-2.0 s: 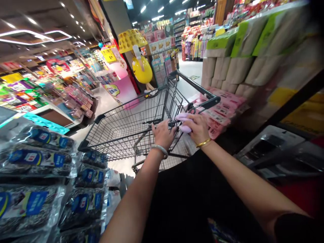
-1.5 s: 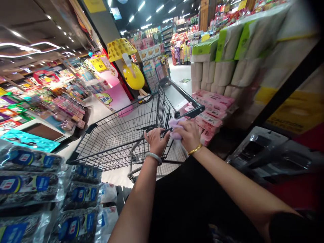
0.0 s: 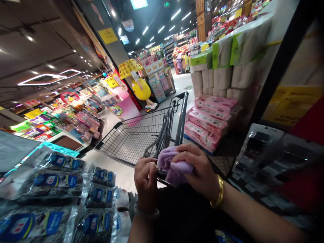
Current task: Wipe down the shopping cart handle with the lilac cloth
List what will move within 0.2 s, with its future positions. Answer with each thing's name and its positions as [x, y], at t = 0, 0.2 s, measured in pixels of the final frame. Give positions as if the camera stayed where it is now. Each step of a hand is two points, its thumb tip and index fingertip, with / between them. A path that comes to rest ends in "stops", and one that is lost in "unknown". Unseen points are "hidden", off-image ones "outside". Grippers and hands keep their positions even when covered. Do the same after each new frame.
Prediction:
lilac cloth: [172, 164] [164, 183]
left hand: [154, 165]/[160, 170] [159, 173]/[160, 176]
right hand: [177, 170]/[172, 168] [169, 182]/[165, 182]

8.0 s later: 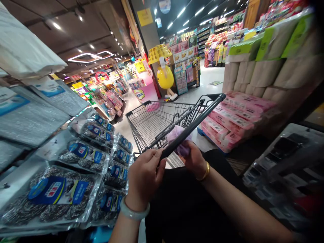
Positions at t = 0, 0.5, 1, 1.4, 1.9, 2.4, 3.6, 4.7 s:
black wire shopping cart: [162, 123] [160, 124] [156, 123] [156, 122] [156, 123] stops
lilac cloth: [178, 138] [169, 144] [174, 140] [180, 140] [187, 137] [181, 140] [195, 132] [203, 120]
left hand: [163, 159]/[164, 149] [146, 157]/[147, 149] [165, 139]/[160, 128] [162, 142]/[156, 137] [145, 145]/[144, 143] [146, 143]/[147, 148] [179, 130]/[175, 138] [172, 126]/[168, 133]
right hand: [178, 145]/[177, 144] [173, 143]/[173, 140] [176, 138]/[175, 136] [180, 136]/[179, 134] [187, 135]/[186, 132] [182, 139]/[182, 134] [199, 141]/[193, 130] [211, 126]/[199, 121]

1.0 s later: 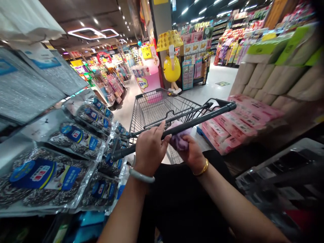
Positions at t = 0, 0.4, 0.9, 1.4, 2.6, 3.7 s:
lilac cloth: [179, 137] [185, 138] [192, 136] [186, 139] [204, 133] [215, 121]
left hand: [170, 136]/[166, 122] [166, 138]/[159, 131] [147, 138]/[145, 136] [149, 137]/[148, 142] [187, 128]/[180, 135] [179, 122]/[172, 129]
right hand: [181, 136]/[180, 133] [185, 134]/[184, 132] [192, 134]/[192, 130] [188, 138]/[188, 132] [207, 143]/[204, 130] [223, 129]/[212, 121]

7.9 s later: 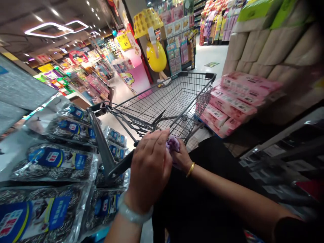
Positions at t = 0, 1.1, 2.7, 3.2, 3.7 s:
black wire shopping cart: [159, 111] [169, 104] [167, 103] [170, 102] [170, 100]
lilac cloth: [173, 144] [175, 133] [178, 125] [188, 120] [199, 115]
left hand: [166, 150]/[171, 130] [162, 128]/[162, 123] [167, 114]/[160, 120] [181, 110]/[178, 105] [187, 108]/[179, 112]
right hand: [170, 148]/[169, 140] [175, 137]/[175, 131] [179, 130]/[179, 124] unknown

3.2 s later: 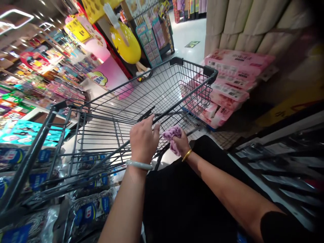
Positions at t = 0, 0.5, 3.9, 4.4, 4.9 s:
black wire shopping cart: [139, 116] [141, 112] [132, 113] [138, 111] [138, 109]
lilac cloth: [172, 130] [184, 121] [191, 125] [189, 129] [184, 135]
left hand: [158, 124]/[153, 116] [166, 118]/[158, 125] [142, 122]/[140, 126] [177, 118]/[174, 105] [171, 122]/[174, 113]

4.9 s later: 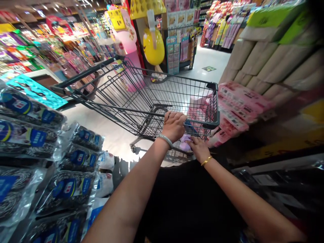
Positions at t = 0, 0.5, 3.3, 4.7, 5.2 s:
black wire shopping cart: [157, 105] [155, 104] [145, 115] stops
lilac cloth: [186, 142] [191, 138] [184, 147] [189, 146] [189, 152]
left hand: [182, 126]/[187, 119] [189, 128]/[183, 122] [167, 152]/[163, 149] [172, 147]/[166, 148] [167, 152]/[160, 153]
right hand: [193, 144]/[186, 141] [200, 142]/[190, 138] [182, 148]/[187, 139] [187, 145]/[190, 141] [186, 151]/[190, 145]

